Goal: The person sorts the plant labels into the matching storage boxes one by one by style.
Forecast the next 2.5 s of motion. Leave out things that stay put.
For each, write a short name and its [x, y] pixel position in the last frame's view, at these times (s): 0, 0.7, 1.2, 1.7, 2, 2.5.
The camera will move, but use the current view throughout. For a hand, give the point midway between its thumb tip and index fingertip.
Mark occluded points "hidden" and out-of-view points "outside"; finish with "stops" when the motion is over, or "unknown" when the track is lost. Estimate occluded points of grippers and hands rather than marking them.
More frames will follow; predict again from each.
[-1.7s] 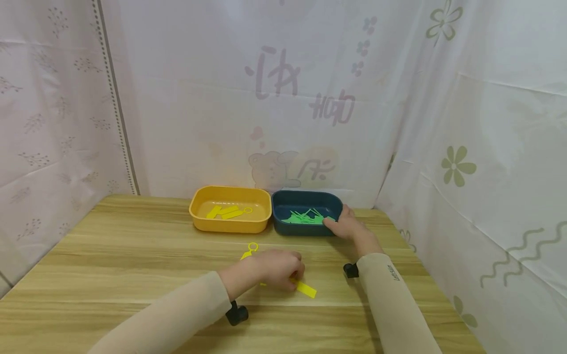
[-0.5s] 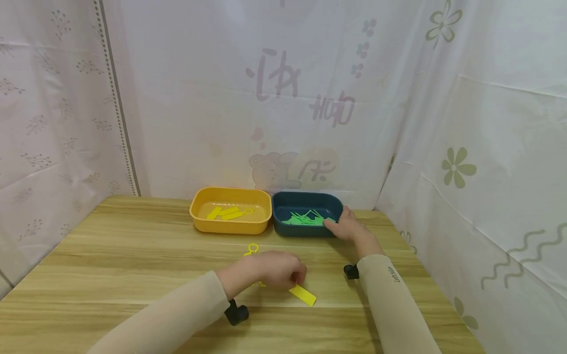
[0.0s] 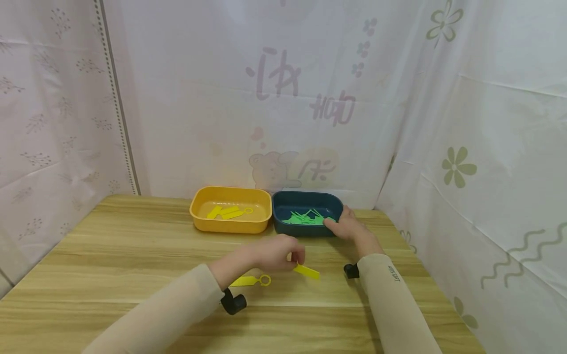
yellow plant label with ring: [305, 270] [275, 207] [253, 202] hidden hidden hidden
left hand: [308, 265] [277, 208] [257, 194] [253, 198] [254, 203] [261, 231]

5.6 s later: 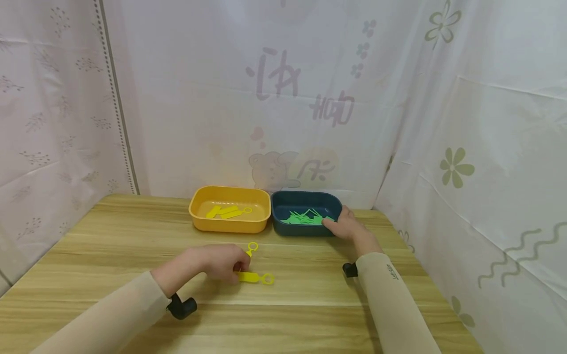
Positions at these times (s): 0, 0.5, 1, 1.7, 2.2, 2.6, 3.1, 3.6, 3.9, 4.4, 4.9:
yellow plant label with ring: [252, 277] [257, 254] [257, 225] [233, 190] [217, 185] hidden hidden hidden hidden hidden hidden
left hand: [248, 277] [257, 258] [258, 233] [239, 199] [226, 194] [222, 194] [227, 199] [243, 208] [252, 215] [265, 234] [265, 246]

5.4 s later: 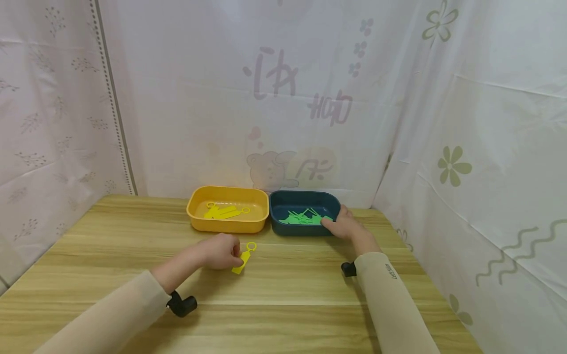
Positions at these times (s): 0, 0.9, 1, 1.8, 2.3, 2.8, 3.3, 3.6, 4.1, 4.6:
yellow plant label with ring: [244, 259] [251, 266] [251, 267] [252, 268] [252, 269] [261, 240] [261, 201] [259, 185] [250, 174] [247, 178]
left hand: [248, 262] [246, 270] [245, 272] [249, 269] [249, 268] [257, 245] [260, 209] [258, 195] [251, 184] [249, 188]

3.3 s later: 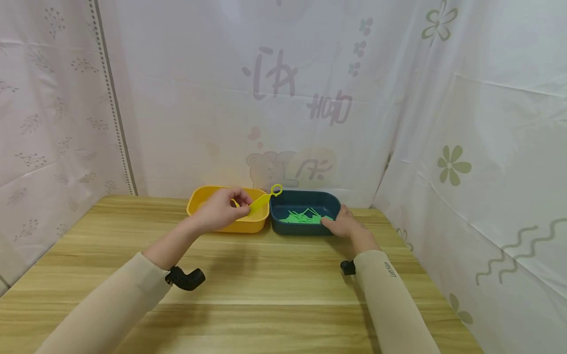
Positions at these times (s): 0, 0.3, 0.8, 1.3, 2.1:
yellow plant label with ring: [261, 201] [259, 185] [250, 174] [247, 178] hidden
left hand: [260, 209] [257, 195] [251, 184] [249, 188] [247, 193]

